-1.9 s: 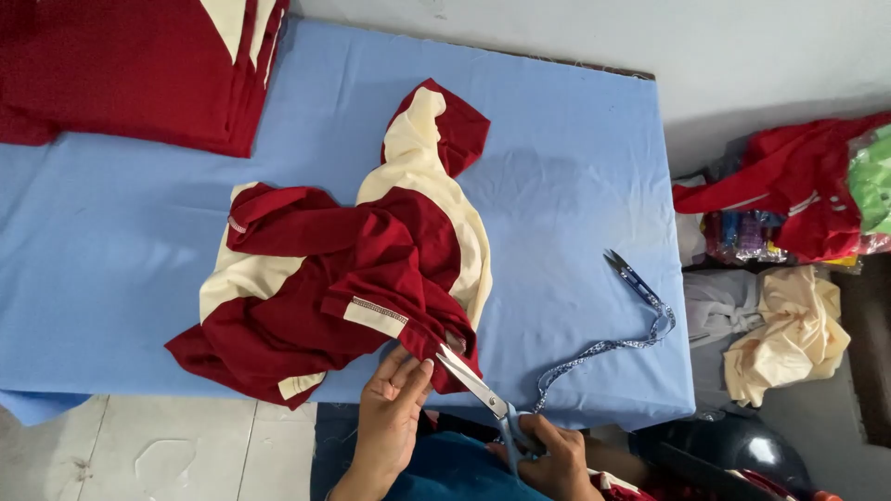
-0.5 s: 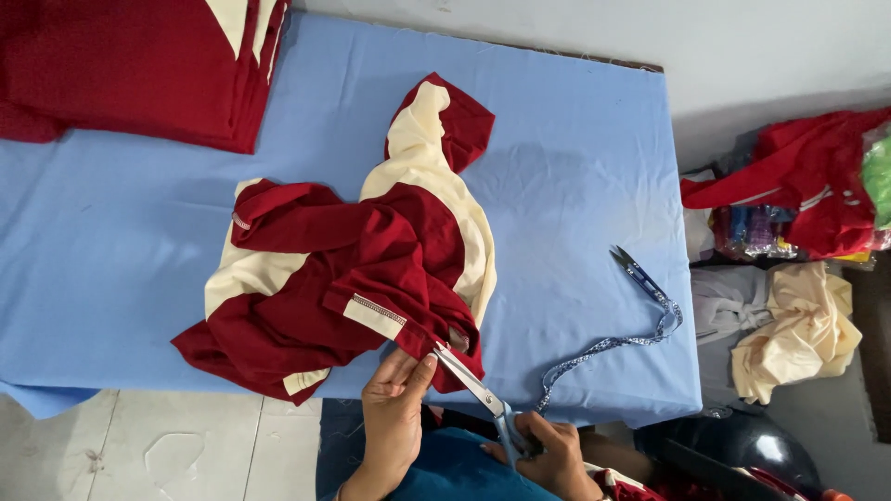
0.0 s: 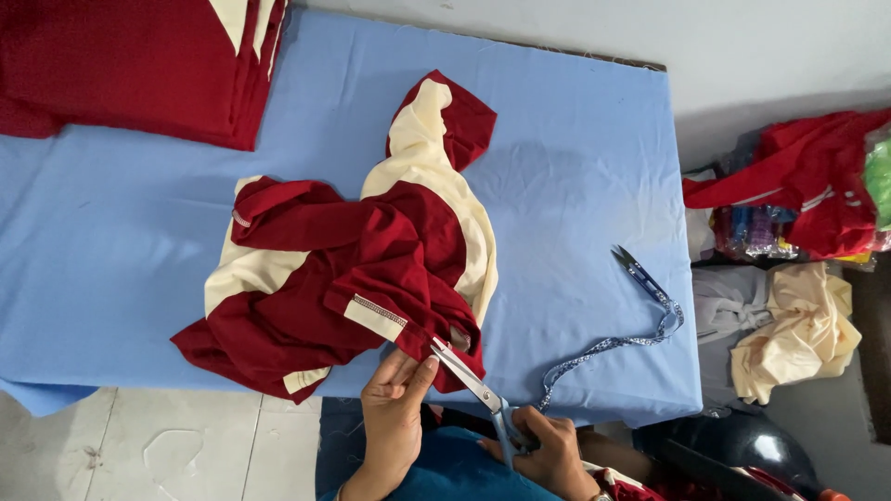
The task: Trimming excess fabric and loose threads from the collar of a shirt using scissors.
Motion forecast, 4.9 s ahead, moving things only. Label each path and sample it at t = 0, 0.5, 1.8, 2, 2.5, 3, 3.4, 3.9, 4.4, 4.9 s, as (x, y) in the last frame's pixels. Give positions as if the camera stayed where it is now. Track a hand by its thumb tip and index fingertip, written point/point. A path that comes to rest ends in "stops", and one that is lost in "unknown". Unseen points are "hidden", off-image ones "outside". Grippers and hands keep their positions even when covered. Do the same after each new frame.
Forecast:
large blue-handled scissors: (493, 401) (494, 401) (490, 399) (488, 400) (483, 397) (484, 398) (476, 395) stops
left hand: (434, 364)/(431, 339) (428, 359)/(434, 361) (429, 366)/(434, 345) (431, 364)/(436, 371) (431, 367)/(437, 365) (422, 360)/(429, 349) (423, 363)/(414, 389) (415, 362)/(420, 340) (417, 368)/(417, 345) (421, 370)/(418, 341)
right hand: (483, 446)/(514, 431) (488, 437)/(519, 433) (485, 432)/(515, 431) (477, 440)/(515, 435) (473, 440)/(509, 430) (476, 435)/(510, 432) (467, 439)/(501, 427) (473, 425)/(503, 426) (470, 430)/(501, 422) (478, 422)/(508, 419)

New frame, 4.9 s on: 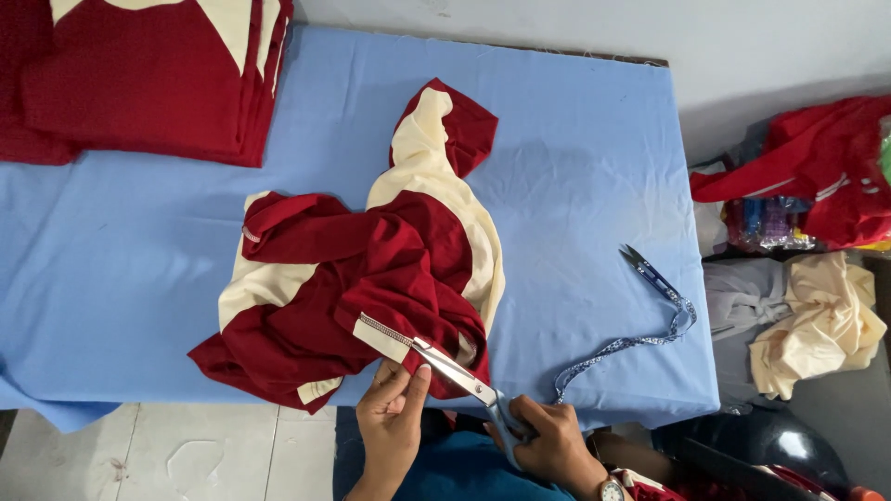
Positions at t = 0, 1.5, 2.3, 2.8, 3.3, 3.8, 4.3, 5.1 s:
maroon and cream shirt: (379, 271) (380, 272) (380, 270) (378, 272) (378, 276) (367, 284) (376, 309) (388, 320)
large blue-handled scissors: (486, 394) (485, 396) (538, 346) (606, 272) (589, 248) stops
left hand: (427, 377)/(424, 348) (423, 382)/(421, 356) (403, 380)/(404, 395) (415, 376)/(391, 342) (366, 435)/(370, 445) (327, 431)/(332, 430) (323, 468)/(326, 476) (180, 449)/(183, 449)
right hand: (487, 427)/(517, 423) (487, 429)/(509, 420) (524, 391)/(545, 387) (596, 328)/(629, 316) (528, 295)/(542, 284) (439, 336)/(451, 337) (522, 433)/(527, 431) (582, 327)/(564, 324)

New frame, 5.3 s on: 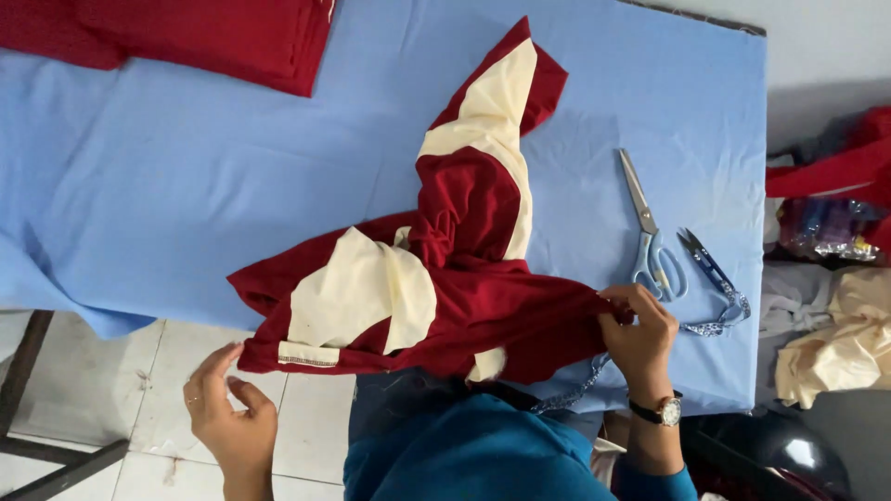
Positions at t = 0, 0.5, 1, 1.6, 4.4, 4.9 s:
maroon and cream shirt: (434, 271) (439, 274) (437, 275) (446, 270) (231, 457) (205, 479)
left hand: (227, 386)/(237, 349) (358, 352)/(348, 354) (323, 362)/(321, 364) (274, 351)/(277, 355) unknown
right hand: (613, 306)/(601, 297) (616, 307)/(611, 295) (620, 303)/(607, 295) (634, 303)/(638, 325) (429, 436)/(439, 422) (443, 410)/(372, 384)

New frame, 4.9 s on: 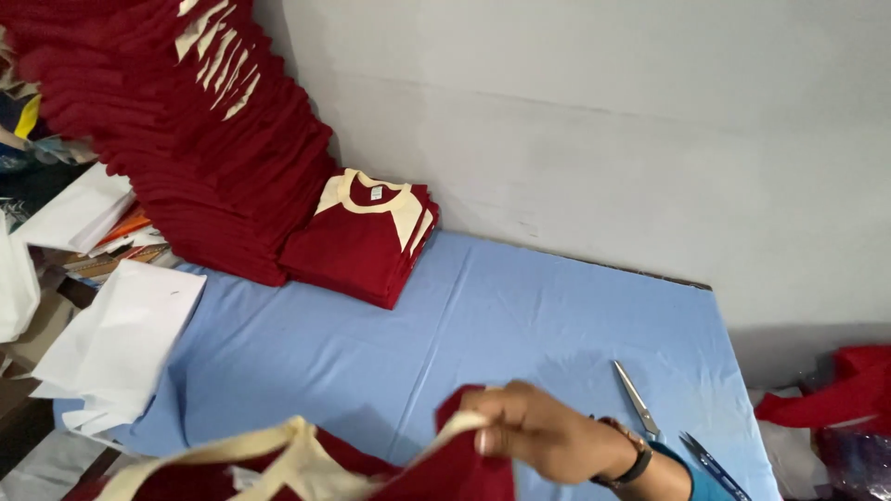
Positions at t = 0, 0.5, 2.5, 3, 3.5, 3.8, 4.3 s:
maroon and cream shirt: (355, 470) (452, 253) (512, 354) (518, 345) stops
right hand: (475, 438)/(436, 445) (737, 94)/(802, 105) (512, 378)/(523, 356) (517, 396)/(501, 387) (529, 375)/(525, 372) (525, 376)/(522, 384) (524, 387)/(523, 384)

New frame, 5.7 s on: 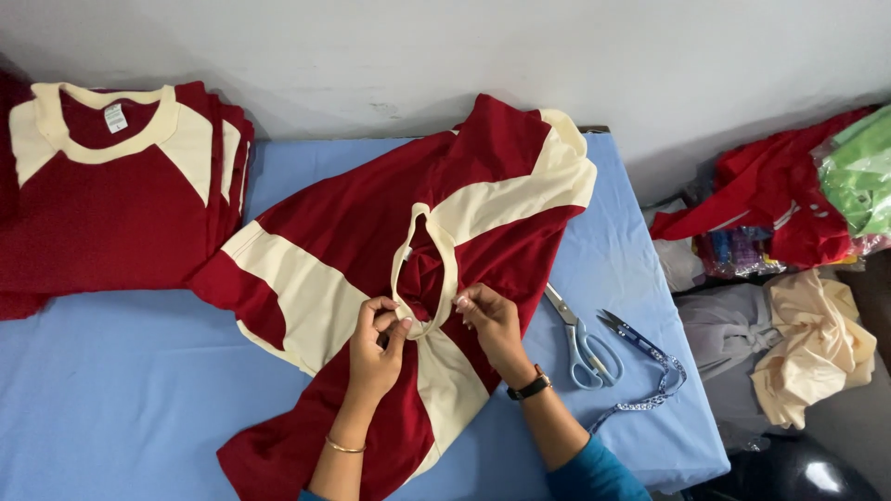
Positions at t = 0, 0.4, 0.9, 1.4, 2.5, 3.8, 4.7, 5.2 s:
left hand: (406, 319)/(395, 310) (409, 319)/(397, 308) (410, 319)/(396, 291) (412, 315)/(408, 307) (420, 313)/(421, 306) (406, 312)/(409, 310) (418, 315)/(420, 308) (418, 322)/(417, 312)
right hand: (459, 298)/(453, 301) (421, 323)/(423, 311) (442, 308)/(442, 316) (456, 305)/(453, 304) (439, 314)/(439, 329) (442, 315)/(443, 326) (431, 318)/(433, 322) (429, 318)/(429, 308)

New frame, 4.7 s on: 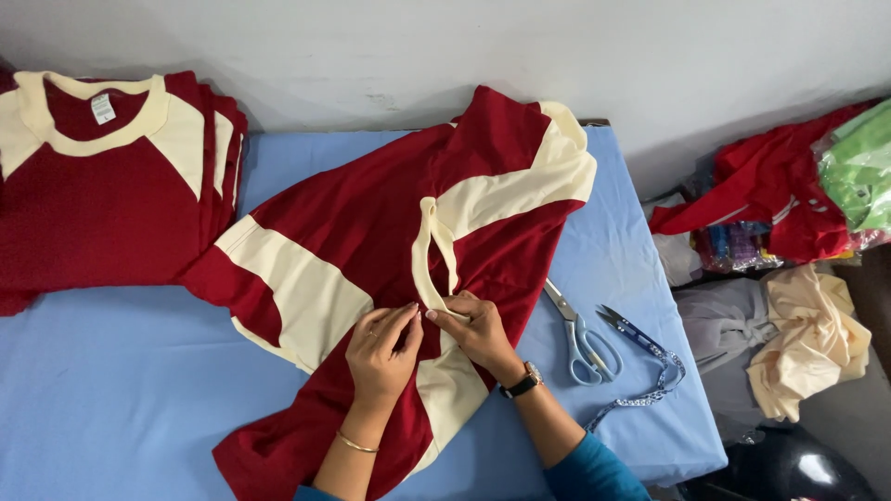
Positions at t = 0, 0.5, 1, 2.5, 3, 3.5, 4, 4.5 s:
left hand: (415, 312)/(417, 304) (415, 319)/(414, 309) (416, 318)/(413, 310) (410, 313)/(410, 307) (414, 314)/(413, 306) (405, 312)/(407, 306) (415, 315)/(411, 307) (395, 312)/(395, 307)

